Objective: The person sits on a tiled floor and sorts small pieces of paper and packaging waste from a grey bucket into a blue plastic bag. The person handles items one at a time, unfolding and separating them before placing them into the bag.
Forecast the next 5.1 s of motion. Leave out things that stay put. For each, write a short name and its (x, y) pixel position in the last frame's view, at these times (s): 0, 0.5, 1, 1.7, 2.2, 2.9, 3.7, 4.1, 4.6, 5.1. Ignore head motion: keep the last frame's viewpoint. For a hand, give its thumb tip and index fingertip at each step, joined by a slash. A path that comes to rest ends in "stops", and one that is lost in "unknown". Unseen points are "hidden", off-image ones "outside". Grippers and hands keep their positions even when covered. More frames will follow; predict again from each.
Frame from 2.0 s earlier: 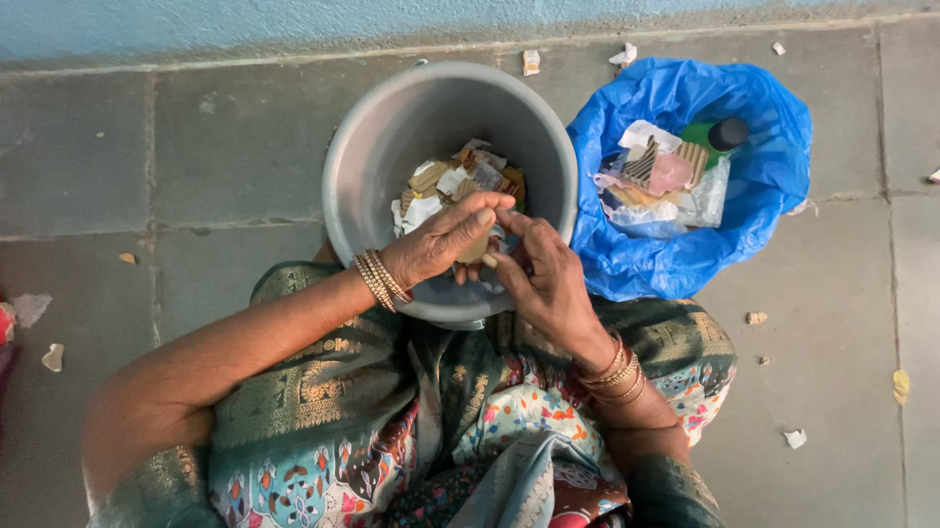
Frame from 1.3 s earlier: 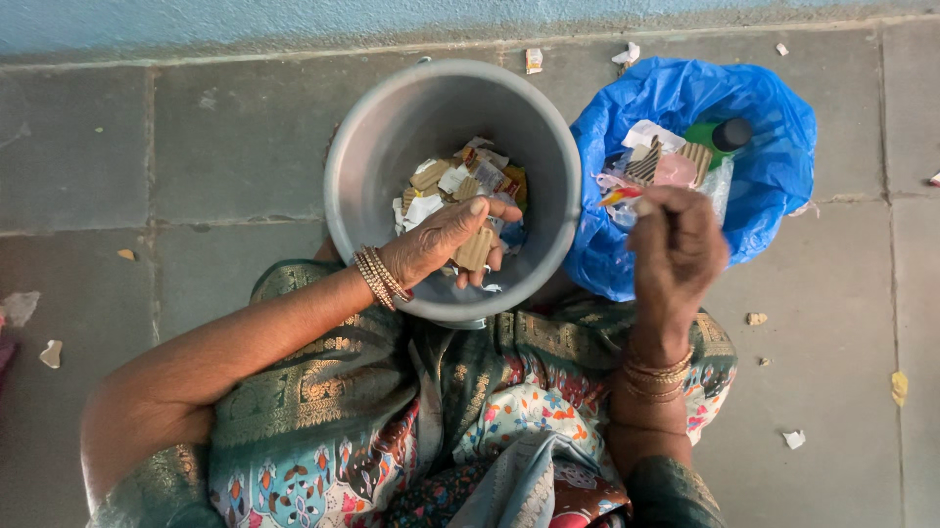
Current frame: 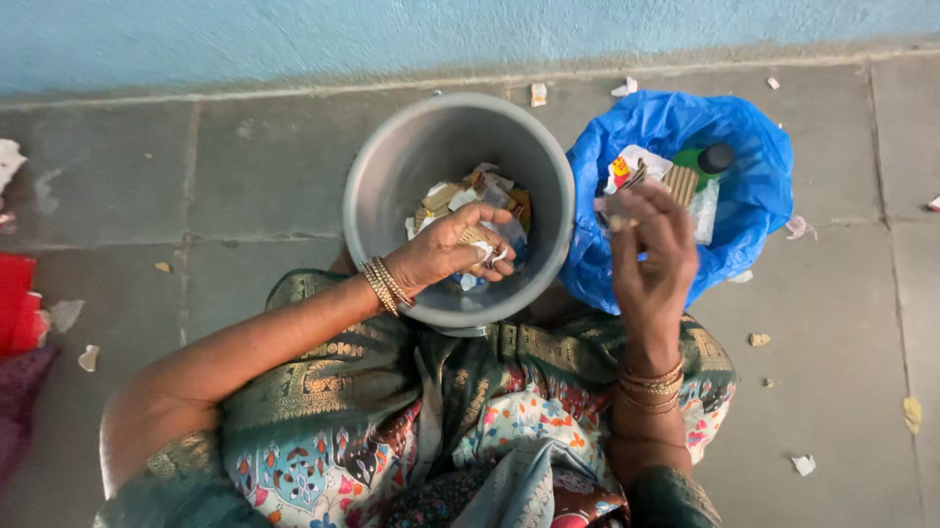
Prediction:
handful of cardboard and paper bits: (480, 246) (480, 236) (494, 253) (500, 248) (482, 256) (474, 286) hidden hidden hidden hidden
torn cardboard scrap: hidden hidden hidden (527, 263) (623, 220) (634, 212) stops
left hand: (489, 251)/(507, 219) (496, 247)/(509, 233) (498, 242)/(507, 252) (503, 260)/(511, 261) (495, 263)/(514, 243) (495, 266)/(513, 202) (486, 189)/(487, 154) (451, 251)/(473, 201) (453, 239)/(483, 206) (459, 235)/(483, 197)
right hand: (620, 223)/(618, 198) (512, 273)/(518, 226) (522, 260)/(519, 242) (536, 259)/(534, 236) (618, 226)/(610, 221) (490, 283)/(494, 250) (637, 225)/(652, 193) (627, 225)/(640, 194) (615, 225)/(629, 199) (607, 223)/(620, 195)

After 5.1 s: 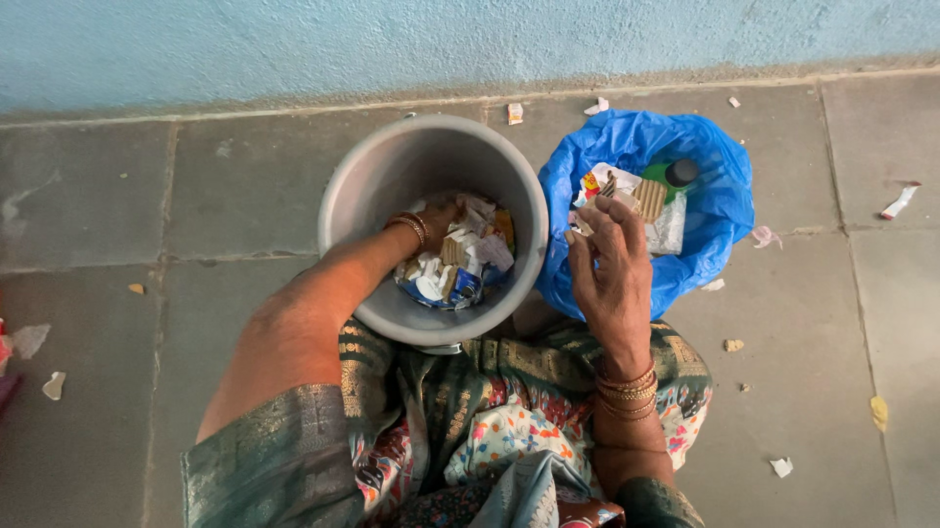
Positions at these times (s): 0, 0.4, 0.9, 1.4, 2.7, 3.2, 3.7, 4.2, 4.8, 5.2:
handful of corrugated cardboard scraps: hidden (461, 244) (445, 268) (448, 262) (445, 233) (474, 260) (606, 238) stops
white paper piece: hidden hidden (472, 225) (507, 232) (615, 202) stops
small white paper scrap: hidden hidden hidden hidden (530, 228) (583, 218) stops
left hand: (434, 249)/(456, 211) (447, 260)/(459, 245) (468, 245)/(473, 241) (466, 242)/(474, 231) (425, 218)/(443, 195) (472, 248)/(483, 214) (460, 203)/(465, 175) (447, 261)/(480, 215) (457, 250)/(481, 240) (454, 247)/(462, 243)
right hand: (570, 236)/(581, 210) (557, 245)/(567, 221) (507, 273)/(495, 251) (536, 265)/(533, 233) (546, 265)/(540, 239) (498, 281)/(507, 230) (636, 234)/(645, 214) (635, 229)/(646, 212) (623, 232)/(630, 213) (603, 239)/(609, 215)

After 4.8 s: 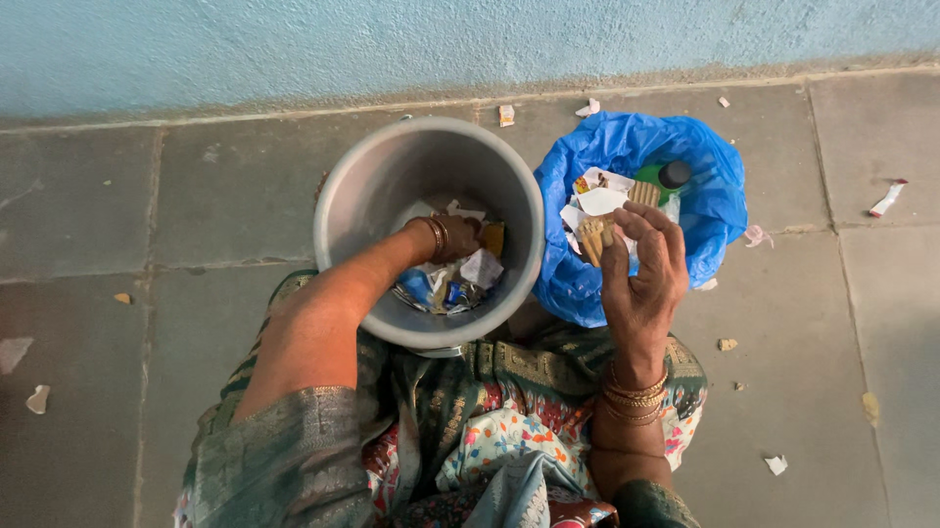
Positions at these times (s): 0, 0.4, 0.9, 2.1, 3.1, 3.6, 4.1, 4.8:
handful of paper and cardboard scraps: hidden (465, 233) (452, 224) (441, 236) (453, 262) (441, 236) (440, 239) (447, 249)
large tan cardboard piece: hidden hidden (475, 260) (577, 286) stops
crumpled white paper: hidden hidden (445, 210) (431, 224) (538, 223) (666, 248) stops
long white paper strip: hidden hidden hidden hidden (466, 309) (482, 268) (493, 247) (610, 237)
corrugated cardboard piece: hidden hidden hidden hidden hidden (457, 218) (464, 218) (472, 231)
left hand: (450, 254)/(474, 245) (447, 252)/(455, 248) (447, 236)/(436, 244) (451, 253)/(465, 235) (468, 282)/(478, 269) (454, 247)/(467, 231) (456, 254)/(473, 227) (458, 263)/(478, 242)
right hand: (614, 235)/(620, 216) (594, 243)/(600, 219) (533, 266)/(532, 240) (663, 240)/(670, 218) (591, 260)/(586, 229) (543, 284)/(526, 257) (516, 278)/(502, 260) (643, 249)/(642, 234)

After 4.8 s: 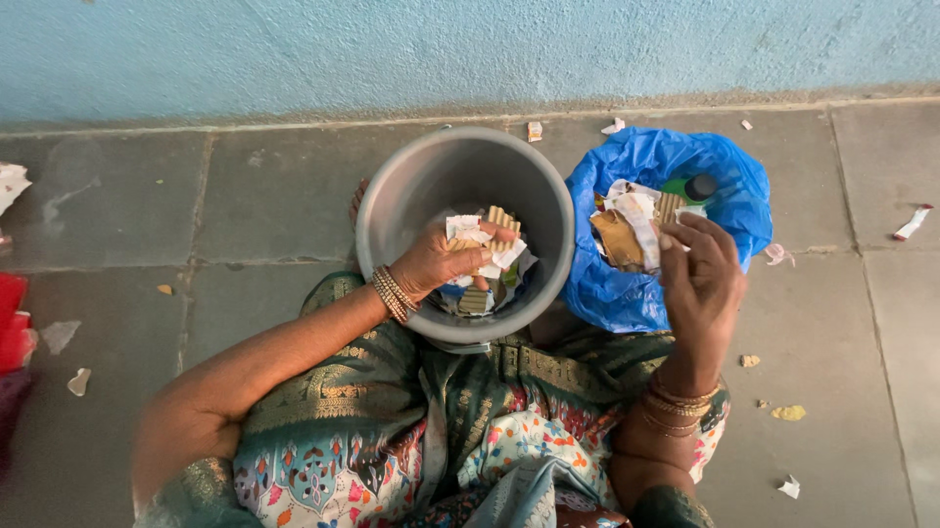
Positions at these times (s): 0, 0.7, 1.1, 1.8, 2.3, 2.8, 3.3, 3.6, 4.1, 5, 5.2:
handful of paper and cardboard scraps: (479, 242) (487, 265) (491, 273) (492, 282) (488, 286) (484, 277) (477, 262) (476, 264) (483, 281) (476, 277) (474, 273)
corrugated cardboard piece: (502, 226) (513, 252) (644, 218) (676, 236) stops
white printed paper piece: hidden hidden hidden (496, 265) (518, 252) (623, 229) (640, 245) stops
small white paper scrap: hidden hidden hidden hidden hidden hidden (510, 267) (562, 247) (664, 212) stops
left hand: (488, 256)/(508, 237) (499, 281)/(516, 276) (499, 287)/(512, 274) (504, 300)/(508, 301) (499, 296)/(508, 294) (496, 282)/(501, 284) (494, 267)/(501, 269) (492, 270)/(499, 270) (501, 295)/(510, 290) (485, 243)/(502, 262) (485, 242)/(501, 250)
right hand: (666, 243)/(665, 229) (542, 276)/(530, 260) (646, 238)/(645, 226) (524, 288)/(511, 275) (569, 272)/(558, 250) (644, 242)/(651, 213) (519, 283)/(519, 255) (586, 265)/(578, 246) (524, 289)/(511, 272) (574, 266)/(565, 242) (519, 290)/(503, 260)

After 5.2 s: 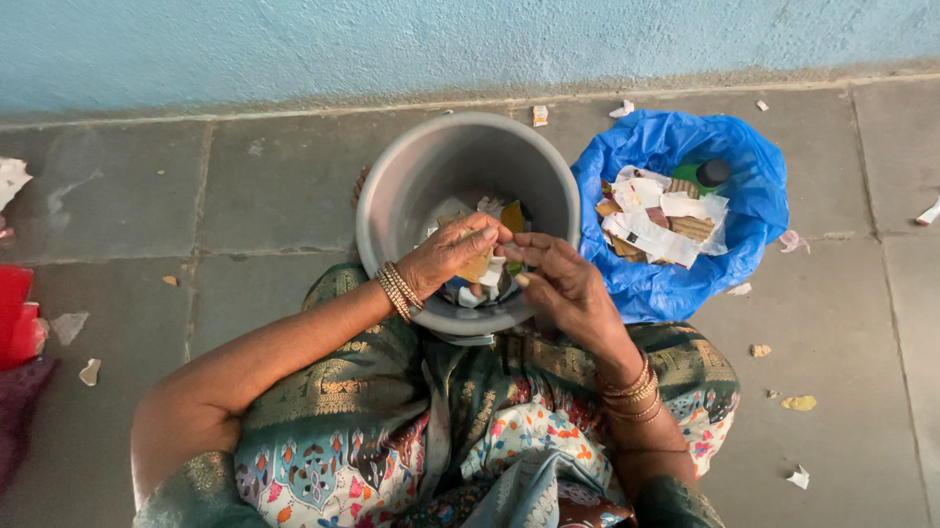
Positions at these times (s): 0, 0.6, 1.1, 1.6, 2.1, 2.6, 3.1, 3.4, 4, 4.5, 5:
handful of paper and cardboard scraps: (479, 264) (477, 283) (475, 289) (478, 275) (477, 277) (488, 265) (490, 263) (484, 274) (482, 270) (478, 275) (615, 229)
small ribbed cardboard scrap: hidden hidden hidden hidden hidden hidden hidden (501, 255) (624, 230) (624, 230) hidden
left hand: (490, 233)/(507, 240) (493, 238)/(517, 274) (493, 241)/(503, 284) (482, 224)/(504, 272) (488, 235)/(505, 267) (492, 261)/(511, 235) (497, 252)/(511, 237) (500, 263)/(516, 222) (491, 254)/(512, 218) (487, 250)/(512, 222) (487, 247)/(508, 227)
right hand: (525, 282)/(509, 251) (509, 285)/(493, 262) (491, 281)/(498, 244) (502, 276)/(503, 242) (506, 275)/(504, 257) (616, 230)/(629, 207) (507, 273)/(520, 242) (509, 269)/(512, 244) (534, 275)/(528, 241) (506, 303)/(483, 267) (624, 233)/(625, 223)

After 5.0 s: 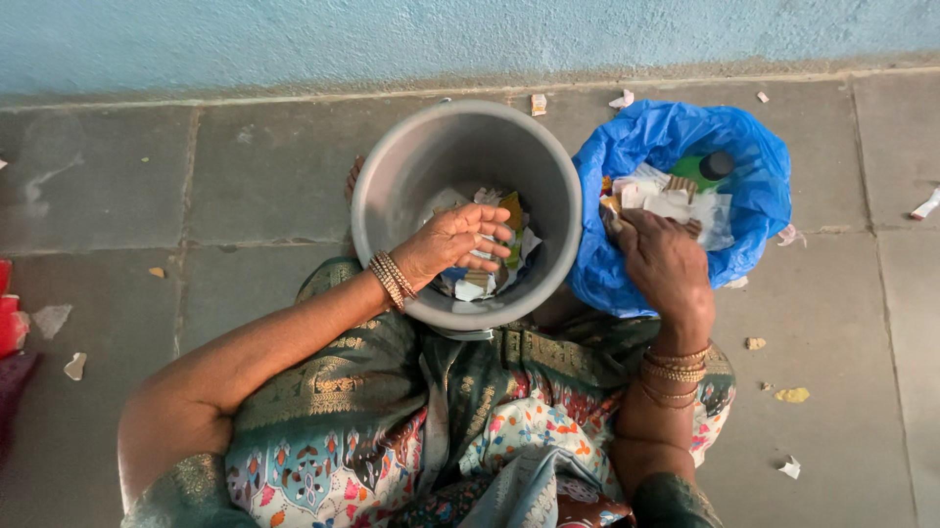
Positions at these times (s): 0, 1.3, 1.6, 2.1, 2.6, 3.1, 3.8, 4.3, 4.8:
handful of blue wrapper and paper scraps: hidden hidden hidden (487, 263) (460, 269) (451, 279) (457, 236) (467, 244) (463, 207)
silvery wrapper strip: hidden hidden hidden hidden hidden hidden (476, 214) (520, 222) (574, 213)
left hand: (483, 237)/(504, 216) (447, 268)/(460, 222) (449, 270)/(467, 227) (474, 292)/(498, 269) (439, 292)/(449, 276) (444, 280)/(455, 268) (474, 225)/(484, 218) (489, 226)/(494, 219) (468, 186)/(476, 172)
right hand: (623, 225)/(623, 214) (650, 216)/(657, 199) (649, 216)/(658, 197) (645, 218)/(652, 198) (640, 219)/(647, 199) (611, 223)/(617, 205) (519, 250)/(519, 226) (537, 245)/(536, 217) (657, 209)/(666, 189)

